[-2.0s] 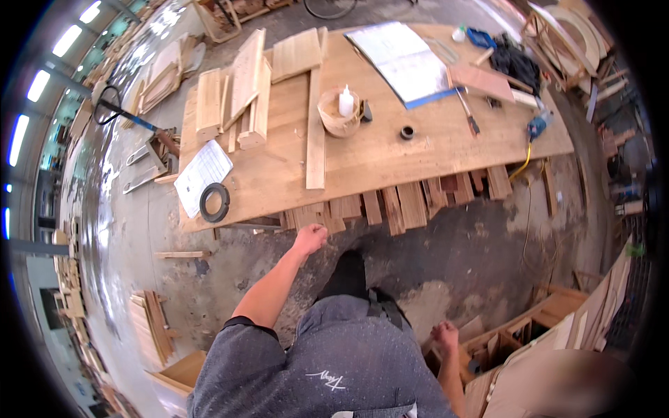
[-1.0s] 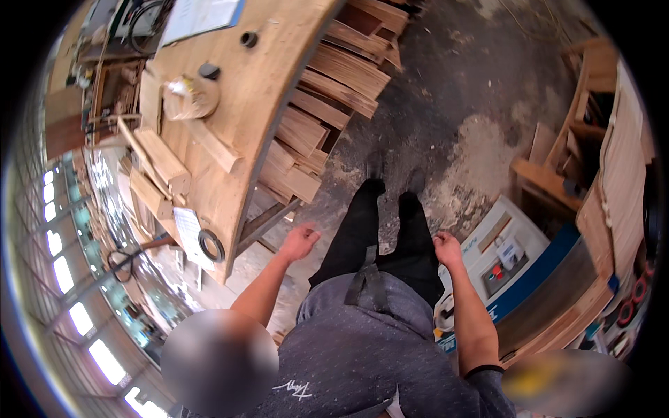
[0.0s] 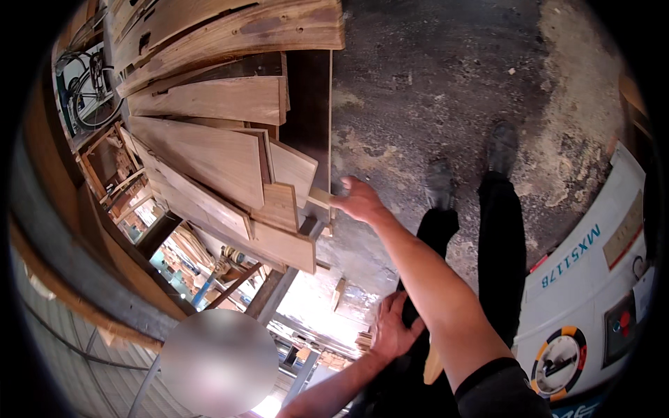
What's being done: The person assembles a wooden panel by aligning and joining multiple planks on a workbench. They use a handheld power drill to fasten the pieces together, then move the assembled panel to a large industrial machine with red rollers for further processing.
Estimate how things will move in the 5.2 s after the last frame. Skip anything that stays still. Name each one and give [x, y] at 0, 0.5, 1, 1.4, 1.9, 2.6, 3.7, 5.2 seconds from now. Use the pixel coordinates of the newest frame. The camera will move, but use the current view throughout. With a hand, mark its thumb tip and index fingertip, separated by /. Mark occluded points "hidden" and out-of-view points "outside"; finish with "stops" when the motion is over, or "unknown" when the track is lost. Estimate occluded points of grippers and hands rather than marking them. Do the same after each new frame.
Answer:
short wide wooden board: [292, 171] [305, 160] [342, 102] [339, 91] [313, 109] [313, 109] hidden hidden
left hand: [424, 318]/[407, 290] [422, 321]/[405, 294] [433, 324]/[415, 291] [439, 323]/[419, 289] [435, 319]/[417, 287] [436, 313]/[414, 286] unknown
right hand: [331, 200]/[346, 179] [338, 163]/[338, 157] [383, 126]/[380, 120] [371, 117]/[371, 114] [381, 161]/[384, 167] [547, 256]/[550, 261] unknown

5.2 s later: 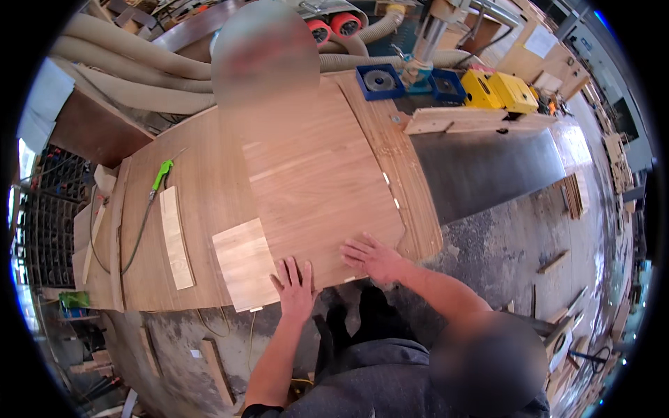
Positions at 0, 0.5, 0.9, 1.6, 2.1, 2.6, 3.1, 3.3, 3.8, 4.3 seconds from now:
large glued wooden panel: [319, 183] [319, 183] [319, 183] [312, 177] [312, 176] [311, 179] [309, 177] [310, 177] [315, 181] [314, 200]
left hand: [318, 292]/[307, 263] [305, 287]/[298, 256] [302, 290]/[295, 258] [286, 247]/[250, 251] [285, 248]/[251, 251] [260, 187]/[239, 194] [254, 170]/[244, 183] [255, 170]/[245, 182] [258, 167]/[238, 181] [261, 166]/[243, 178]
right hand: [366, 270]/[345, 257] [354, 269]/[338, 251] [377, 210]/[398, 194] [371, 213]/[391, 202] [372, 214]/[390, 202] [373, 216]/[390, 203] [372, 218]/[388, 204] [373, 218]/[389, 203] [374, 215]/[390, 201] [377, 211]/[394, 200]

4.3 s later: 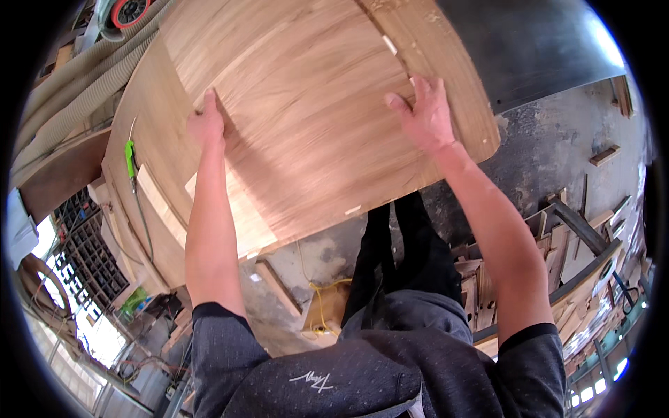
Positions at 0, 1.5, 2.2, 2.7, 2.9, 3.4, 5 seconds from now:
large glued wooden panel: [298, 99] [294, 64] [294, 67] [285, 62] [290, 48] [276, 50] [276, 50]
left hand: [212, 90]/[204, 111] [272, 150]/[223, 157] [258, 157]/[227, 165] [265, 159]/[233, 168] [265, 154]/[237, 164] [279, 150]/[247, 164] [203, 222]/[185, 224]
right hand: [389, 97]/[414, 75] [392, 128]/[415, 98] [394, 126]/[415, 97] [394, 122]/[409, 95] [348, 134]/[343, 97] [344, 159]/[337, 120] [374, 154]/[358, 118]

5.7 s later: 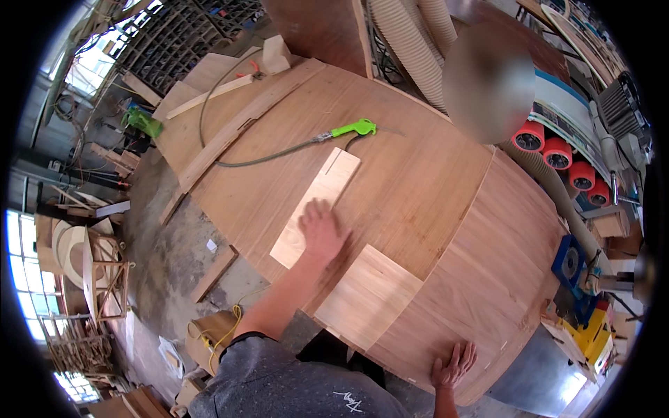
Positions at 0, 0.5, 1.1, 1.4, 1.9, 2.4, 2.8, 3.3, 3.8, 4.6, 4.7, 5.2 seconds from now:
long narrow plank with a dark split: [234, 129] [234, 129] [251, 113] [257, 111] [266, 104] [370, 109] [406, 124] [446, 142] [472, 154] [470, 151] [468, 152] [464, 147]
left hand: [349, 232]/[328, 206] [308, 254]/[282, 228] [246, 158]/[229, 131] [234, 141]/[230, 119] [231, 138]/[231, 113] [330, 110]/[348, 87] [368, 119]/[394, 101] [417, 145]/[436, 127] [457, 168]/[472, 152] [459, 163]/[472, 142] [461, 162]/[474, 141] [461, 156]/[473, 136]

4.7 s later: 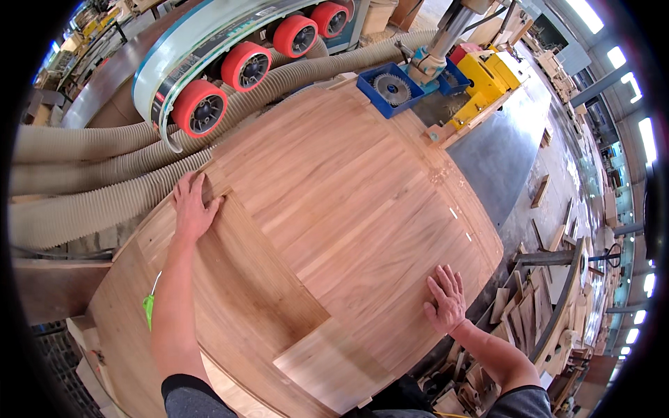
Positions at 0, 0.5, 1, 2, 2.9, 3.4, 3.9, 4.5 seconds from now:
long narrow plank with a dark split: [205, 192] [202, 190] [182, 214] stops
left hand: [217, 201]/[199, 175] [212, 196]/[196, 170] [309, 252]/[285, 223] [395, 290]/[375, 261] [401, 283]/[377, 258] [395, 363]/[365, 366] [370, 387]/[344, 394] [338, 379]/[307, 386]
right hand: [427, 305]/[430, 279] [426, 305]/[428, 279] [423, 303]/[426, 277] [421, 309]/[417, 279] [421, 301]/[418, 272] [433, 297]/[425, 272] [449, 297]/[436, 279] [450, 301]/[438, 279]

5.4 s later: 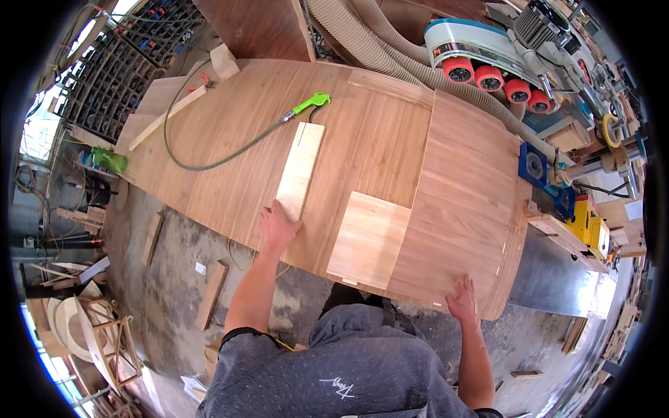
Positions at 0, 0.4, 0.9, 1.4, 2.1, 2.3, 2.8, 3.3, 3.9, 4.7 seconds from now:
left hand: [298, 224]/[274, 202] [315, 226]/[294, 200] [387, 264]/[389, 231] [405, 275]/[419, 242] [448, 295]/[458, 259] [444, 293]/[454, 258] [463, 295]/[478, 276] [472, 327]/[481, 316] [450, 333]/[455, 324] [453, 356]/[459, 342]
right hand: [449, 297]/[458, 282] [444, 295]/[453, 283] [428, 307]/[435, 298] [426, 341]/[426, 338] [410, 381]/[407, 380] [424, 372]/[422, 368] [443, 363]/[440, 360] [420, 381]/[415, 378] [416, 399]/[412, 394] [396, 405]/[392, 401]

